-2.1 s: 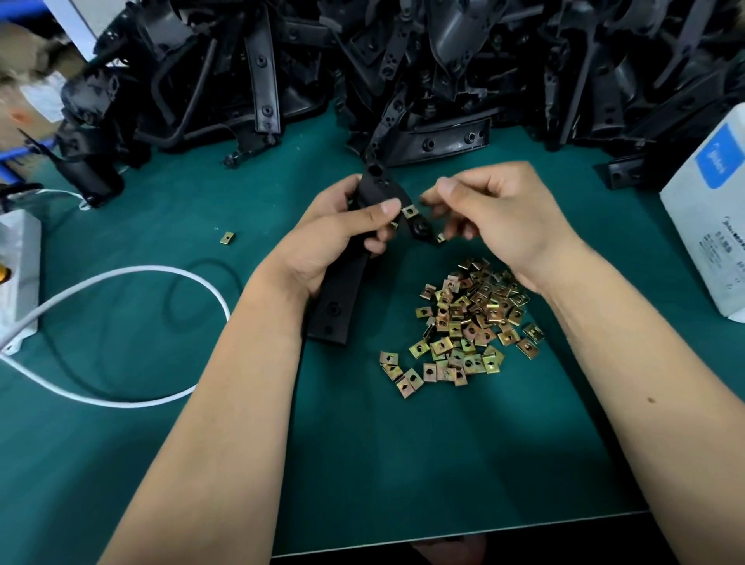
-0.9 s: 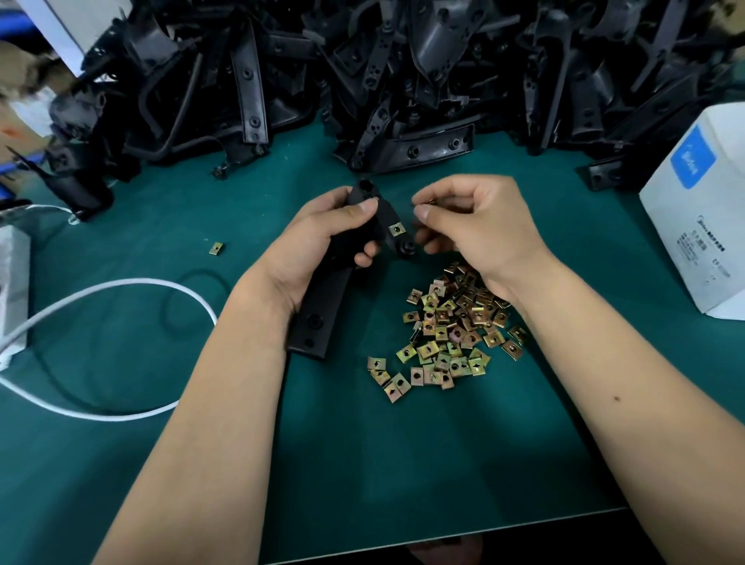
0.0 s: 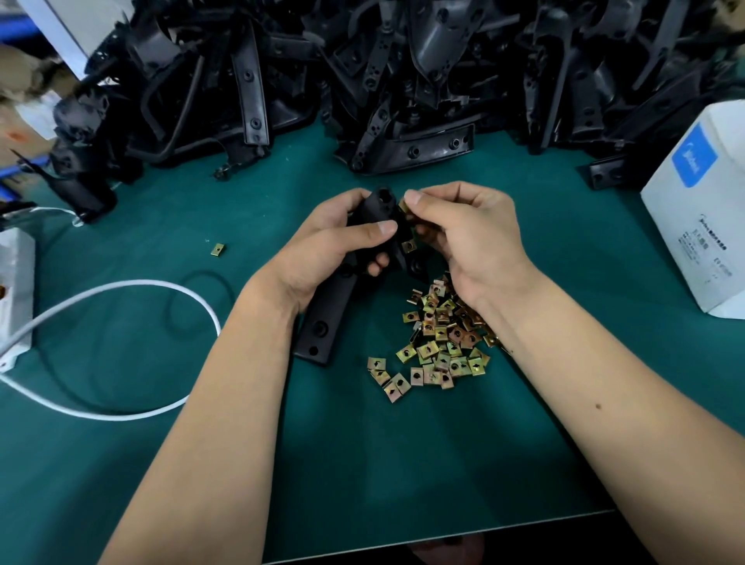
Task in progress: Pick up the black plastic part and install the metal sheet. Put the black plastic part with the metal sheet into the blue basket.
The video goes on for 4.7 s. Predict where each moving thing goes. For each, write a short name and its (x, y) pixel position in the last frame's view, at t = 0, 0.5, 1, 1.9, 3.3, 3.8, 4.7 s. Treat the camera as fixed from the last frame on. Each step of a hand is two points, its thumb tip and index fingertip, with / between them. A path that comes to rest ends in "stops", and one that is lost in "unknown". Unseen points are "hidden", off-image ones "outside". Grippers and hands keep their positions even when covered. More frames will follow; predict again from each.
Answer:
black plastic bracket: (347, 270) (359, 279) (352, 282) (354, 287) (451, 239) outside hidden
brass metal clip: (404, 207) (406, 202) (406, 205) (402, 209) (488, 134) hidden hidden
left hand: (395, 228)/(393, 214) (404, 225)/(400, 211) (407, 228)/(401, 210) (402, 227)/(394, 213) (462, 137)/(472, 118) outside outside
right hand: (404, 203)/(414, 204) (406, 202)/(409, 212) (408, 206)/(408, 197) (413, 183)/(404, 218) (487, 149)/(488, 158) outside outside

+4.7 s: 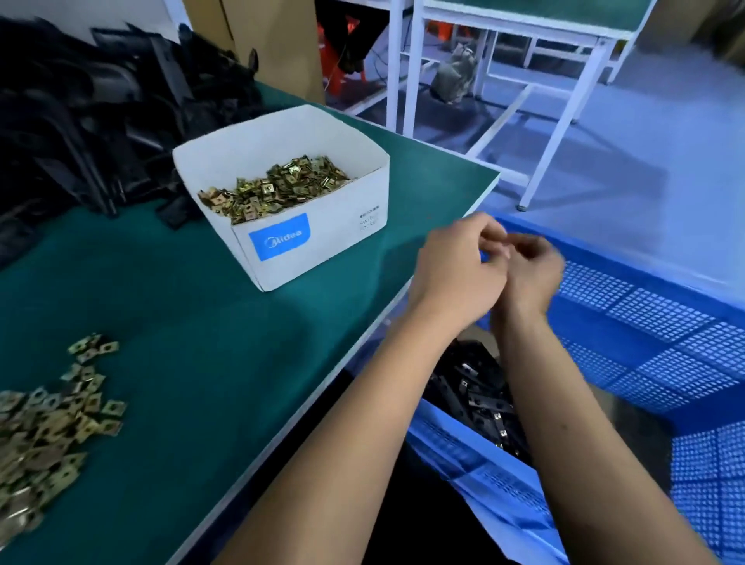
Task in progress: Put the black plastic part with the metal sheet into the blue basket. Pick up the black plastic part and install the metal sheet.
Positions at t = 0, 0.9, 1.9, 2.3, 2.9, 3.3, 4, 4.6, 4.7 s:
left hand: (491, 248)/(501, 240) outside outside outside outside outside outside outside outside
right hand: (496, 251)/(495, 242) outside outside outside outside outside outside outside outside

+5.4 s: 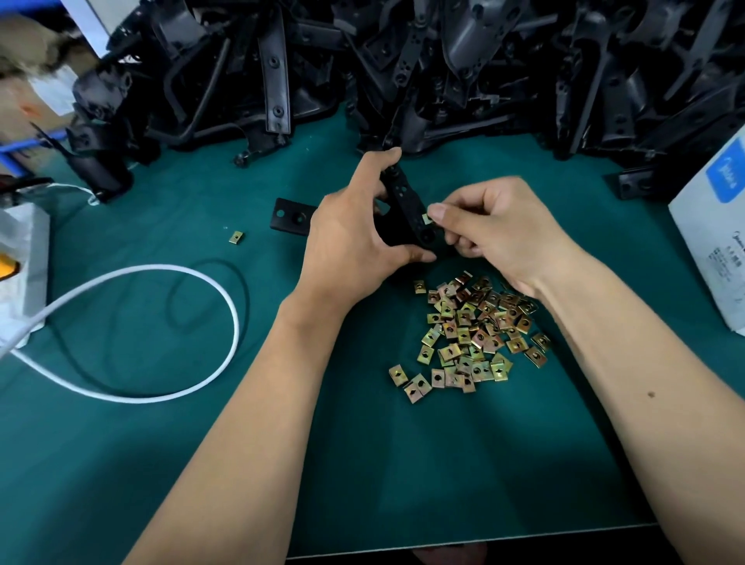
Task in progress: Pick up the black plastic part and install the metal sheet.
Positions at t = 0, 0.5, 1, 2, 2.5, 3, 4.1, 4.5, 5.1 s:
black plastic bracket: (399, 212) (271, 132) (364, 180) (329, 174) (386, 196) (393, 202) (410, 216) (297, 164) (354, 184)
brass metal clip: hidden hidden hidden hidden (433, 191) (440, 195) (428, 230) (317, 156) (373, 176)
left hand: (439, 256)/(392, 157) (326, 130)/(196, 88) (409, 197)/(328, 120) (371, 182)/(283, 127) (423, 225)/(368, 139) (429, 237)/(379, 144) (437, 265)/(415, 152) (347, 176)/(250, 114) (394, 201)/(315, 126)
right hand: (431, 210)/(433, 226) (341, 209)/(335, 198) (406, 299)/(411, 282) (387, 250)/(382, 243) (440, 193)/(431, 184) (445, 195)/(425, 186) (430, 229)/(433, 193) (409, 229)/(400, 209) (414, 300)/(423, 289)

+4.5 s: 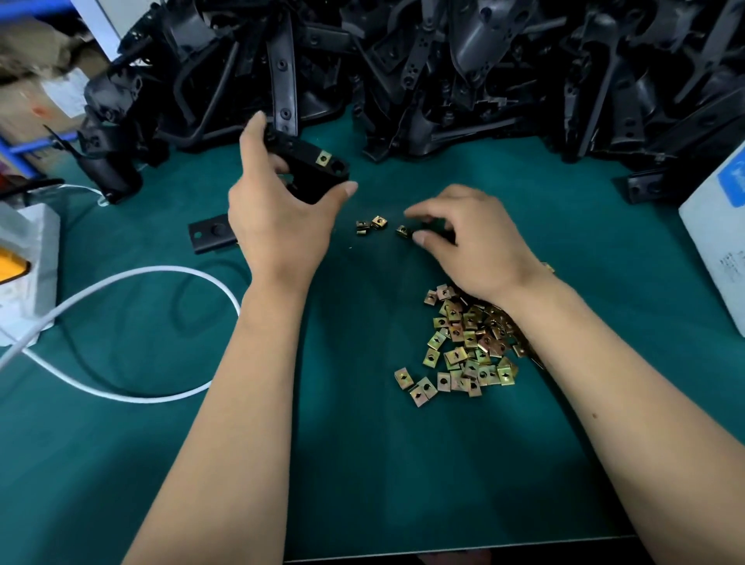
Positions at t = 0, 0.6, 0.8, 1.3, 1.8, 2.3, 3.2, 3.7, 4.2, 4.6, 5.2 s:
black plastic bracket: (305, 167) (362, 187) (366, 187) (368, 190) (423, 220) (429, 227) (436, 231) (438, 220) (506, 185) outside outside
brass metal clip: (325, 158) (381, 179) (384, 180) (387, 184) (445, 225) (453, 234) (460, 239) (456, 225) (535, 185) hidden hidden
brass metal clip: hidden hidden hidden (433, 219) (438, 208) (443, 197) (448, 201) (439, 192) (515, 145) hidden hidden
left hand: (355, 178)/(260, 117) (402, 204)/(323, 129) (408, 205)/(331, 133) (411, 209)/(338, 136) (458, 262)/(419, 160) (461, 271)/(434, 164) (465, 277)/(445, 156) (464, 259)/(419, 145) (517, 212)/(486, 85) outside outside
right hand: (416, 232)/(407, 212) (421, 303)/(430, 292) (412, 291)/(431, 285) (436, 226)/(425, 212) (459, 192)/(456, 179) (453, 197)/(451, 187) (453, 203)/(455, 174) (471, 176)/(456, 199) (508, 189)/(533, 211) outside outside

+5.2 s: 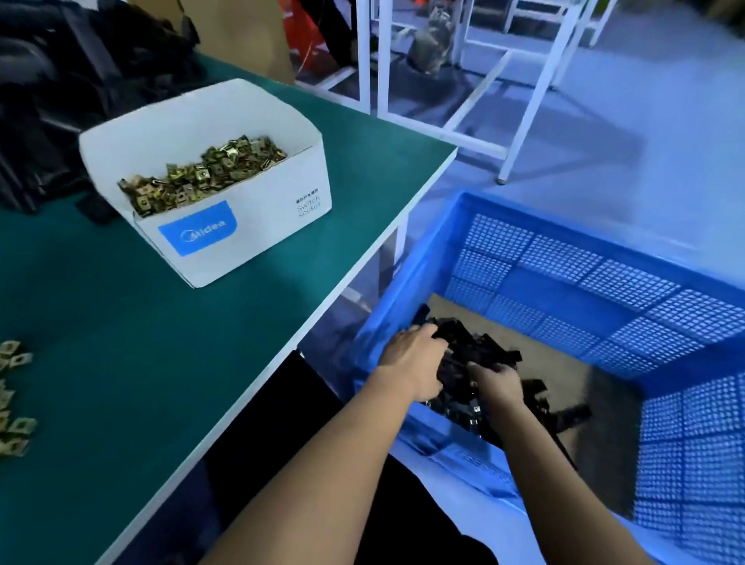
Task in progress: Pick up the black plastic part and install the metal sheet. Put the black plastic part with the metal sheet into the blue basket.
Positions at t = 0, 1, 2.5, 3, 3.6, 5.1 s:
left hand: (439, 378)/(440, 345) outside outside outside outside outside
right hand: (469, 367)/(475, 372) outside outside outside outside outside

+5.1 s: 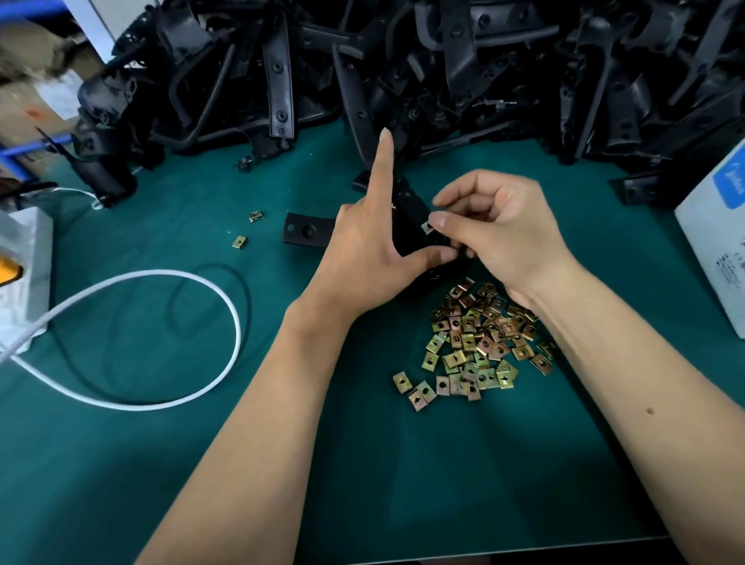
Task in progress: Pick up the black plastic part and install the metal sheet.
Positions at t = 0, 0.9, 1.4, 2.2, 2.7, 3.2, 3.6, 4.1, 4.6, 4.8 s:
black plastic bracket: (407, 221) (386, 214) (425, 231) (428, 232) (429, 233) (429, 231) (402, 222) (394, 261) (400, 271) (417, 259)
brass metal clip: (428, 227) (405, 213) (447, 242) (452, 243) (453, 245) (452, 241) (425, 219) (429, 210) (437, 222) (446, 197)
brass metal clip: hidden hidden (447, 197) (440, 206) (437, 209) (429, 209) (397, 197) (392, 209) (398, 222) (406, 204)
left hand: (454, 248)/(379, 132) (426, 238)/(341, 136) (466, 269)/(403, 149) (474, 271)/(411, 149) (478, 273)/(415, 149) (478, 269)/(408, 149) (452, 238)/(394, 157) (400, 223)/(395, 205) (407, 236)/(399, 219) (413, 217)/(409, 200)
right hand: (431, 220)/(437, 209) (433, 243)/(440, 250) (455, 197)/(446, 193) (445, 199)/(449, 198) (441, 204)/(444, 202) (446, 191)/(451, 231) (430, 217)/(427, 227) (439, 216)/(424, 209) (427, 239)/(432, 226) (431, 214)/(435, 205)

